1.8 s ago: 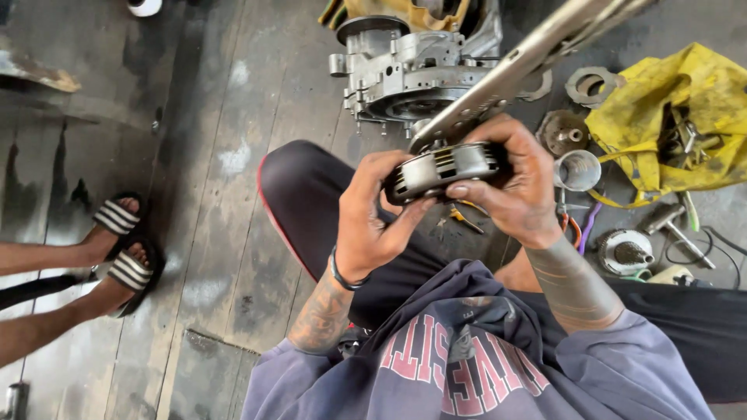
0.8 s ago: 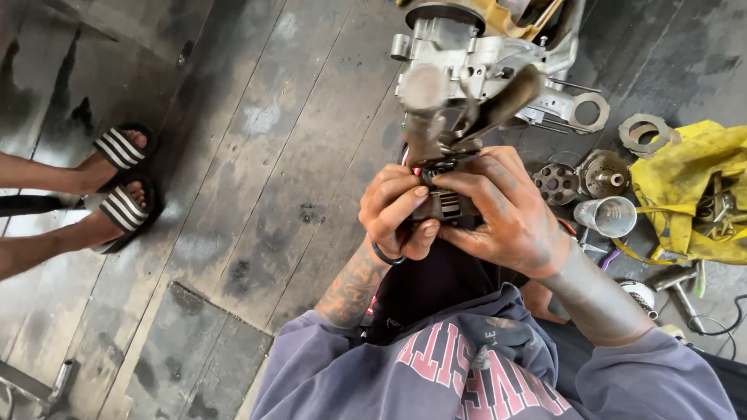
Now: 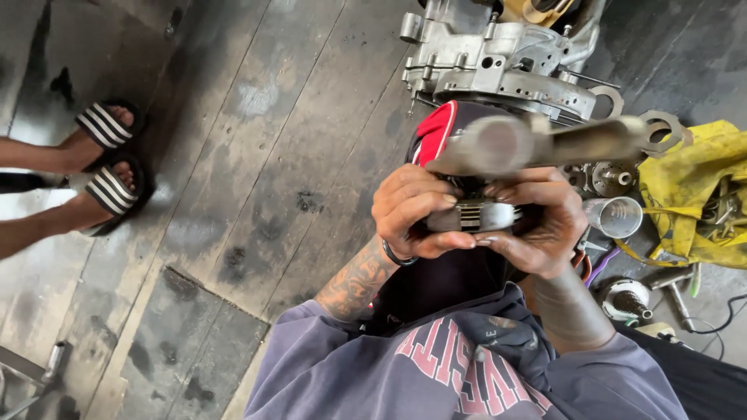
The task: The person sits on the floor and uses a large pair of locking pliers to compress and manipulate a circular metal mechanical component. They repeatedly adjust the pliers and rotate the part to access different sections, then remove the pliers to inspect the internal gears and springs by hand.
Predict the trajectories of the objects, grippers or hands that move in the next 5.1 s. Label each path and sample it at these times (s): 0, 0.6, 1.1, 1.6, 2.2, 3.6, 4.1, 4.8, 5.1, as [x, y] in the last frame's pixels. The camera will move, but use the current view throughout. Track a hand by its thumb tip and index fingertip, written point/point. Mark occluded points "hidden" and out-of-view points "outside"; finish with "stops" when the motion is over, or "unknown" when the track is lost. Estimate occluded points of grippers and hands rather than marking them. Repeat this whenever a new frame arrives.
large steel locking pliers: [525, 145] [462, 131] [524, 147] [521, 155] [501, 98] [448, 251] [519, 246] [453, 229] [411, 231]
left hand: [473, 243]/[456, 200] [471, 234]/[457, 192] [481, 234]/[470, 193] [476, 239]/[468, 197] [476, 227]/[470, 182] [443, 228]/[438, 167] [475, 261]/[451, 180] [471, 230]/[444, 220] [449, 207]/[436, 185]
right hand: [478, 243]/[509, 201] [470, 229]/[493, 191] [460, 239]/[481, 195] [470, 241]/[477, 205] [472, 229]/[486, 185] [481, 252]/[464, 241] [479, 224]/[496, 211] [437, 247]/[446, 229] [444, 253]/[440, 241]

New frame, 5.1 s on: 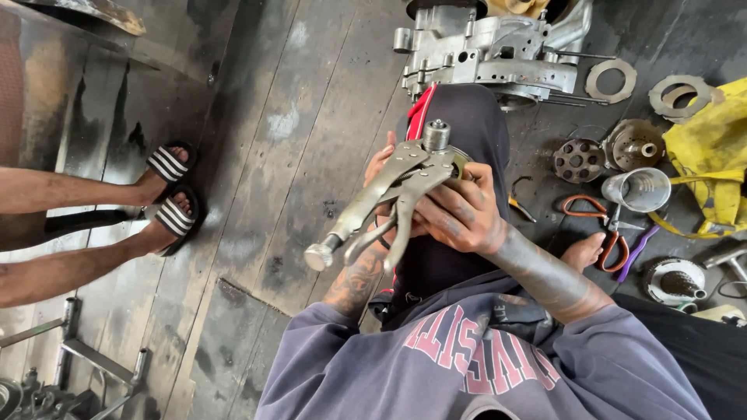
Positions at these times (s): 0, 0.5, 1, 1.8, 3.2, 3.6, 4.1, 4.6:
round metal clutch assembly: [441, 171] [437, 171] [417, 183] [505, 228] [503, 253] [529, 275] [464, 289] [443, 278]
large steel locking pliers: [388, 198] [367, 204] [334, 182] [490, 106] [570, 153] [667, 246] [551, 286] [511, 281]
left hand: [425, 177]/[409, 157] [411, 213]/[391, 164] [442, 197]/[419, 169] [489, 258]/[480, 168] [470, 252]/[543, 194] [501, 282]/[551, 245] [453, 291]/[478, 275] [434, 280]/[447, 258]
right hand: [415, 211]/[408, 199] [416, 215]/[400, 201] [442, 219]/[435, 118] [480, 280]/[581, 178] [534, 334]/[608, 262] [594, 274]/[573, 240] [475, 301]/[473, 270] [454, 281]/[449, 262]

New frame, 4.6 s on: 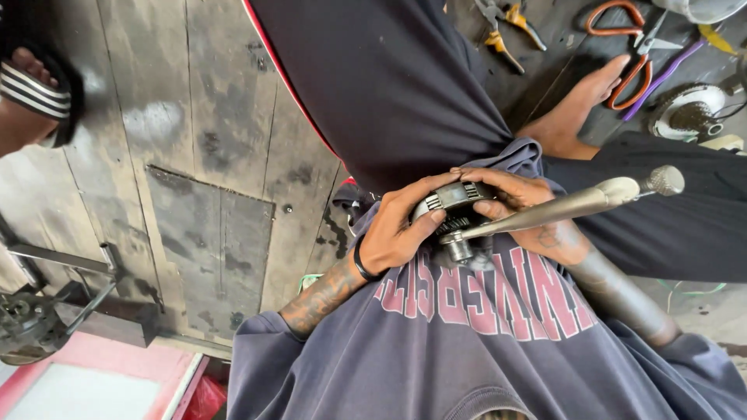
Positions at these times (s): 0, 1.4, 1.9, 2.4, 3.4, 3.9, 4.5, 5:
round metal clutch assembly: [455, 205] [444, 215] [447, 217] [446, 216] [437, 214] [432, 218] [448, 227] [445, 219]
large steel locking pliers: [560, 210] [535, 270] [537, 271] [538, 269] [535, 262] [530, 279] [541, 289] [536, 277]
left hand: [445, 217]/[461, 176] [433, 228]/[444, 199] [435, 230]/[444, 199] [435, 230]/[444, 199] [425, 226]/[433, 193] [441, 230]/[434, 198] [450, 236]/[447, 208] [450, 230]/[445, 204]
right hand: [469, 204]/[461, 176] [480, 227]/[458, 197] [479, 228]/[461, 206] [476, 233]/[459, 203] [463, 222]/[454, 192] [455, 223]/[449, 196] [490, 239]/[469, 210] [475, 233]/[464, 206]

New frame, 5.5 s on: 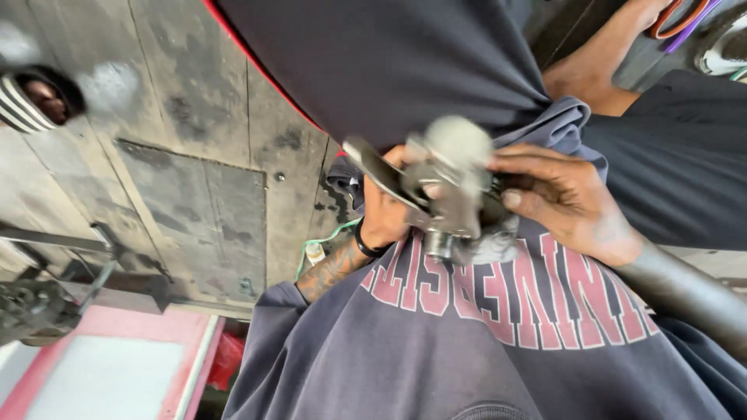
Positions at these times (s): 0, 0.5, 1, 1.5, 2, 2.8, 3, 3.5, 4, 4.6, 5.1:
round metal clutch assembly: [481, 196] [474, 191] [502, 186] [581, 184] [566, 185] [564, 195] [560, 195] [556, 193] [557, 186] [553, 187] [547, 187]
large steel locking pliers: [441, 184] [395, 201] [386, 226] [470, 243] [468, 262] [491, 260] [487, 260] [479, 258] [483, 256] [482, 255] [472, 248]
left hand: [438, 197]/[438, 165] [456, 194]/[458, 164] [468, 189]/[468, 157] [531, 205]/[562, 123] [536, 195]/[572, 146] [539, 199]/[570, 171] [536, 195]/[565, 170] [534, 189]/[565, 164] [530, 196]/[563, 157] [522, 201]/[554, 162] [517, 196]/[547, 165]
right hand: [507, 207]/[487, 169] [519, 217]/[509, 176] [524, 206]/[534, 161] [601, 198]/[600, 150] [575, 202]/[581, 162] [580, 214]/[569, 173] [575, 211]/[568, 170] [575, 204]/[567, 166] [571, 207]/[575, 160] [566, 205]/[570, 168] [569, 195]/[567, 169]

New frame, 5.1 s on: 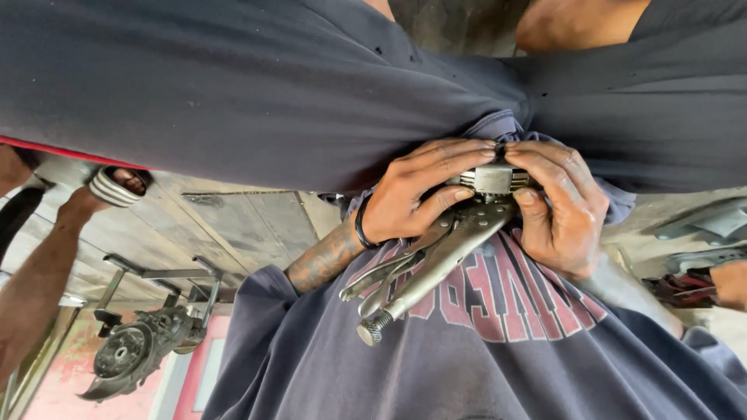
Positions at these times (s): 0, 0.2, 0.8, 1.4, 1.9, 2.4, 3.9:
round metal clutch assembly: [494, 180] [492, 175] [502, 155] [480, 196] [450, 233] [416, 269] [413, 234]
large steel locking pliers: [430, 259] [428, 256] [422, 226] [482, 61] [586, 34] outside [632, 300]
left hand: [469, 196]/[488, 158] [465, 190]/[484, 151] [460, 179]/[478, 123] [436, 265]/[430, 156] [381, 398]/[356, 217] [373, 333]/[340, 236] [405, 269]/[399, 212]
right hand: [514, 184]/[513, 154] [516, 177]/[512, 148] [546, 164]/[515, 114] [543, 92]/[505, 70] [540, 179]/[534, 130] [500, 252]/[505, 195] [492, 220]/[473, 168]

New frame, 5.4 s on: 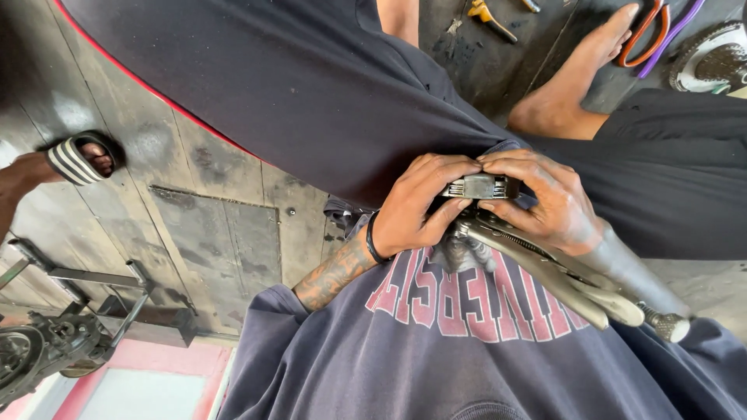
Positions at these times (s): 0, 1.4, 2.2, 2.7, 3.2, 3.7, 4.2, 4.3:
round metal clutch assembly: [480, 189] [482, 200] [483, 190] [476, 166] [475, 180] [555, 183] [610, 208] [616, 223]
large steel locking pliers: [560, 274] [546, 289] [568, 274] [592, 172] [620, 145] outside outside outside
left hand: [468, 199]/[477, 163] [464, 207]/[482, 178] [463, 196]/[476, 167] [439, 193]/[469, 136] [428, 195]/[467, 139] [448, 150]/[527, 78] [461, 219]/[552, 80] [468, 241]/[559, 95]
right hand: [485, 201]/[487, 166] [494, 214]/[493, 184] [497, 205]/[499, 177] [568, 224]/[494, 160] [630, 155]/[569, 150] outside outside outside

